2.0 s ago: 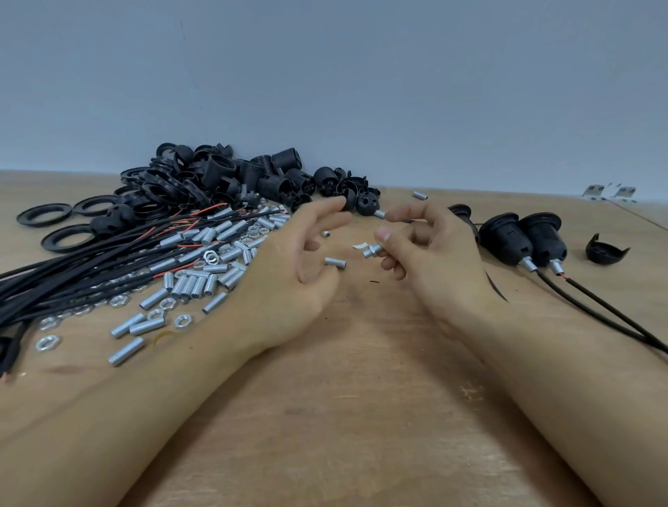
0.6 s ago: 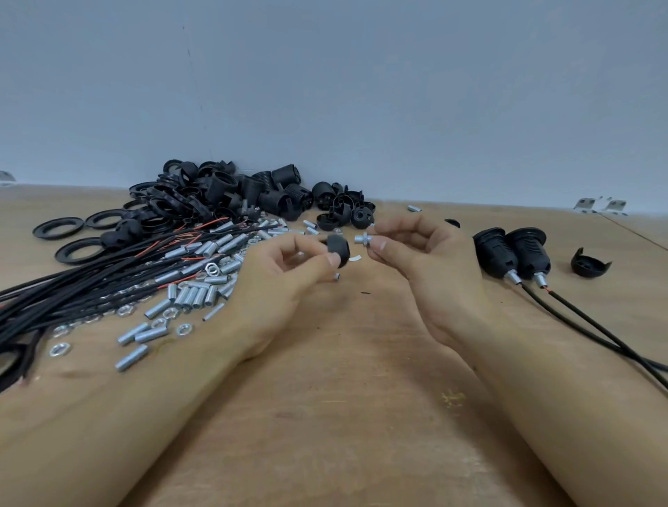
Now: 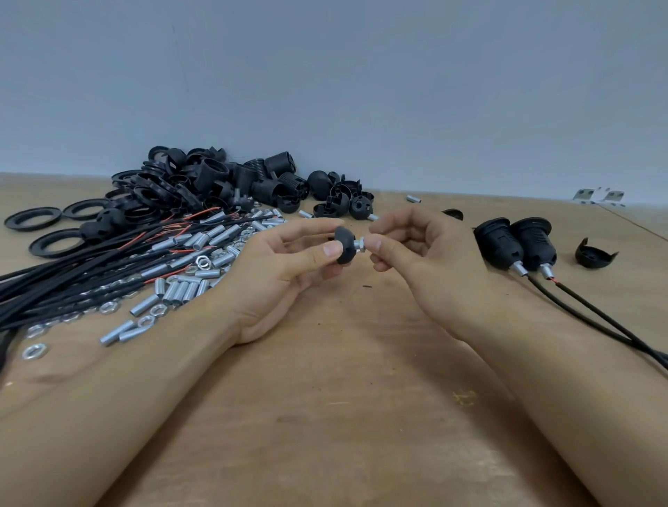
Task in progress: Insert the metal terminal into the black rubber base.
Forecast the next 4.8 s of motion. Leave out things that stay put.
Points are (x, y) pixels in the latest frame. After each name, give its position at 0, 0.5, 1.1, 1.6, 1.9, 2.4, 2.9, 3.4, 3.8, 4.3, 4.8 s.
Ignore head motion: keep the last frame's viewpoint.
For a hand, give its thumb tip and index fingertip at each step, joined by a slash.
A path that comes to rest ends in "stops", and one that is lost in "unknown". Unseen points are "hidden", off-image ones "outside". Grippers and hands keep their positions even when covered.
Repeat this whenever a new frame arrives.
threaded metal terminal with nut: (360, 244) (363, 236) (363, 243) (367, 248) (369, 247) (369, 251) (363, 248) (368, 248) (369, 248) (381, 249) (378, 246)
black domed rubber base: (343, 246) (341, 242) (347, 245) (349, 248) (348, 247) (351, 250) (351, 248) (351, 247) (355, 248) (365, 249) (364, 245)
left hand: (335, 251)/(343, 231) (333, 242)/(341, 228) (337, 249)/(346, 231) (338, 247)/(347, 232) (338, 247)/(347, 231) (339, 248)/(350, 232) (338, 247)/(349, 231) (338, 247)/(351, 230) (348, 260)/(353, 228) (348, 266)/(347, 240) (163, 240)/(160, 237)
right hand: (365, 238)/(371, 232) (362, 240)/(361, 233) (373, 221)/(375, 261) (372, 214)/(370, 268) (379, 211)/(374, 273) (375, 217)/(382, 280) (369, 232)/(381, 271) (370, 220)/(378, 276) (370, 223)/(388, 270) (382, 225)/(400, 263) (380, 223)/(380, 267)

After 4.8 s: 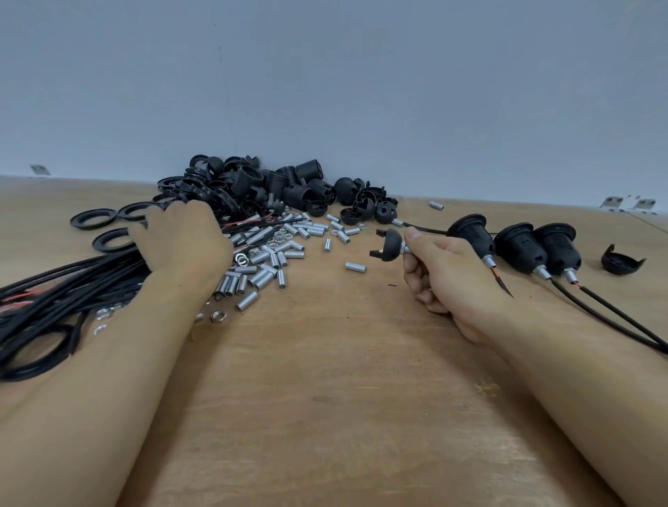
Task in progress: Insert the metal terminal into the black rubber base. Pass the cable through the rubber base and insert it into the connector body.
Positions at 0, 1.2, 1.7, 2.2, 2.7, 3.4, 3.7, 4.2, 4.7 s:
threaded metal terminal with nut: (404, 247) (455, 214) hidden hidden hidden (369, 264) (374, 261) (373, 241) (496, 235)
black domed rubber base: (390, 246) (439, 204) (374, 232) (326, 219) (337, 222) (389, 264) (393, 268) (392, 237) (500, 220)
black cable with red and black wires: hidden (464, 276) (438, 314) (460, 318) (455, 322) (482, 335) (477, 333) (416, 231) (465, 288)
left hand: (206, 239)/(203, 236) (392, 261)/(403, 250) (398, 236)/(384, 251) (342, 232)/(342, 202) (345, 241)/(351, 200) (365, 244)/(383, 225) (358, 228)/(362, 233) (315, 214)/(321, 228) (420, 286)/(386, 314)
right hand: (406, 226)/(406, 267) (449, 207)/(461, 225) (386, 238)/(393, 266) (392, 233)/(394, 272) (385, 249)/(385, 285) (396, 222)/(391, 250) (382, 237)/(388, 271) (406, 238)/(389, 220) (511, 194)/(480, 206)

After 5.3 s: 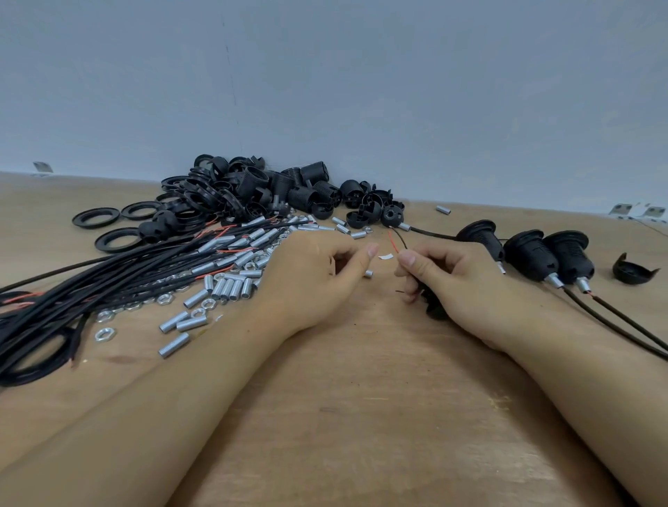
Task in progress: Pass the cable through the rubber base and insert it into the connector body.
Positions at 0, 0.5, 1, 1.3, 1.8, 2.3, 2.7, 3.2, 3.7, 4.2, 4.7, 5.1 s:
threaded metal terminal with nut: (483, 284) (460, 323) hidden hidden hidden (467, 316) (476, 312) hidden hidden hidden (466, 339) (463, 330)
black domed rubber base: (434, 305) (440, 310) (441, 307) (442, 306) (441, 307) (448, 299) (459, 294) (438, 307) (436, 307) (433, 316) (443, 324) (443, 314)
black cable with red and black wires: (417, 278) (425, 282) (415, 242) (413, 241) (413, 241) (431, 232) (518, 357) (517, 370) (517, 371) (432, 257) (510, 378) (510, 375)
black threaded connector body: hidden hidden hidden hidden hidden (355, 141) (351, 264) (359, 255) (360, 262) (357, 270) (359, 275) (361, 267)
left hand: (370, 244)/(357, 276) (363, 240)/(347, 272) (319, 212)/(321, 216) (307, 172)/(304, 168) (320, 175)/(317, 159) (376, 151)/(345, 135) (377, 280)/(369, 239) (384, 269)/(379, 229) (382, 275)/(383, 238) (380, 283)/(382, 245) (380, 287)/(386, 246) (386, 280)/(386, 236)
right hand: (401, 251)/(397, 272) (401, 252)/(404, 258) (401, 250)/(401, 257) (401, 249)/(402, 256) (402, 248)/(403, 258) (410, 236)/(411, 247) (416, 227)/(423, 238) (397, 240)/(401, 261) (394, 238)/(397, 258) (385, 252)/(396, 271) (390, 251)/(398, 278) (398, 240)/(398, 256)

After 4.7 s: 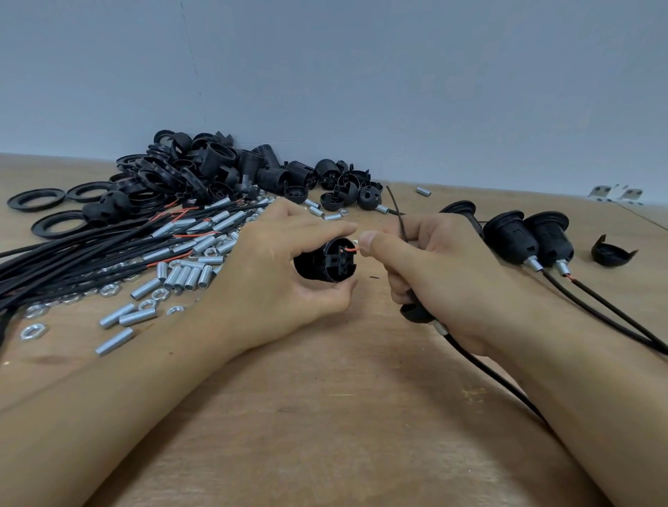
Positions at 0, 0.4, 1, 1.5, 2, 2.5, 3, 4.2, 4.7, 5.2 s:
threaded metal terminal with nut: (440, 327) (436, 318) hidden hidden hidden hidden (423, 329) hidden hidden hidden
black domed rubber base: (416, 312) (415, 302) (405, 313) (406, 317) (408, 316) (399, 320) (404, 313) (401, 312) (396, 319) (401, 317)
black cable with red and black wires: (485, 369) (486, 367) (486, 369) (492, 370) (479, 362) (397, 262) (479, 371) (479, 367) (397, 263) (393, 239)
black threaded connector body: (327, 260) (329, 251) (324, 252) (323, 260) (326, 252) (321, 254) (323, 238) (321, 242) (324, 250) (315, 237)
left hand: (350, 272)/(356, 228) (356, 265)/(355, 217) (353, 266)/(350, 218) (358, 277)/(357, 227) (361, 276)/(356, 223) (355, 265)/(355, 226) (351, 254)/(353, 202) (351, 251)/(355, 209) (355, 261)/(352, 229) (353, 251)/(344, 206)
right hand: (360, 233)/(368, 262) (367, 220)/(367, 238) (351, 241)/(360, 254) (345, 260)/(354, 267) (358, 244)/(364, 259) (344, 255)/(353, 265) (356, 234)/(366, 246) (357, 240)/(361, 250) (347, 256)/(353, 264) (355, 235)/(353, 246)

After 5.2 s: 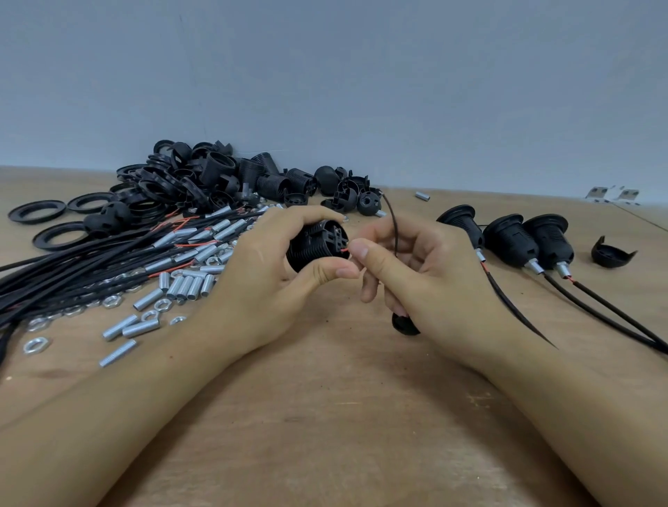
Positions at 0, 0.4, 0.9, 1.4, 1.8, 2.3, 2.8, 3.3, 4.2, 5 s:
black domed rubber base: (405, 324) (404, 330) (404, 312) hidden hidden hidden (417, 314) (411, 306) (373, 275) (370, 264)
black cable with red and black wires: (396, 246) (401, 270) (404, 267) (408, 264) (411, 261) (410, 268) (475, 350) (519, 377) (486, 337) (512, 350)
black threaded connector body: (317, 246) (321, 260) (321, 245) (322, 244) (324, 251) (328, 260) (317, 258) (315, 271) (322, 271) (333, 265)
left hand: (355, 259)/(346, 214) (358, 269)/(348, 235) (368, 266)/(342, 213) (369, 268)/(345, 210) (370, 282)/(345, 226) (367, 283)/(352, 233) (359, 274)/(354, 236) (351, 273)/(355, 259) (356, 278)/(356, 258) (347, 289)/(355, 222)
right hand: (357, 243)/(356, 254) (351, 260)/(357, 274) (376, 215)/(350, 216) (367, 227)/(359, 227) (364, 236)/(357, 238) (361, 244)/(357, 252) (392, 271)/(353, 232) (395, 326)/(391, 291) (365, 276)/(355, 255) (370, 267)/(358, 250)

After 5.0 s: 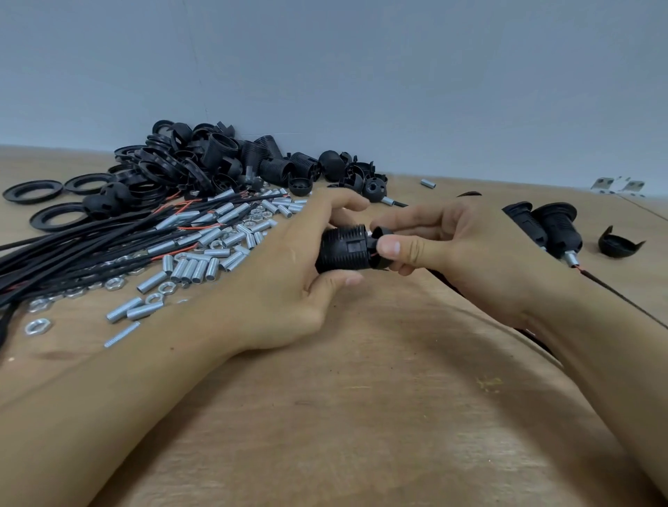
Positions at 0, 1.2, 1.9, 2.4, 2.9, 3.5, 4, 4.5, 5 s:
threaded metal terminal with nut: hidden hidden hidden (381, 262) (407, 244) (401, 249) (399, 251) (404, 243) (407, 233)
black domed rubber base: (382, 248) (387, 244) (356, 271) (357, 255) (388, 236) (382, 245) (379, 248) (384, 236) (386, 219)
black cable with red and black wires: (527, 336) (526, 338) (445, 294) (398, 268) (423, 251) (417, 257) (417, 259) (421, 251) (423, 244)
black threaded connector body: (343, 249) (349, 243) (315, 268) (331, 252) (359, 231) (353, 241) (349, 247) (355, 233) (354, 209)
black plastic ring: (60, 216) (60, 216) (60, 216) (60, 216) (60, 216) (60, 216) (145, 198) (254, 175) (327, 200)
left hand: (357, 273)/(366, 205) (370, 285)/(367, 208) unknown
right hand: (383, 250)/(369, 233) (383, 251)/(361, 248) (347, 286)/(350, 279) (338, 268)/(338, 244) (371, 242)/(370, 223) (368, 250)/(362, 230) (368, 252)/(361, 239) (371, 241)/(369, 229) (374, 237)/(375, 203)

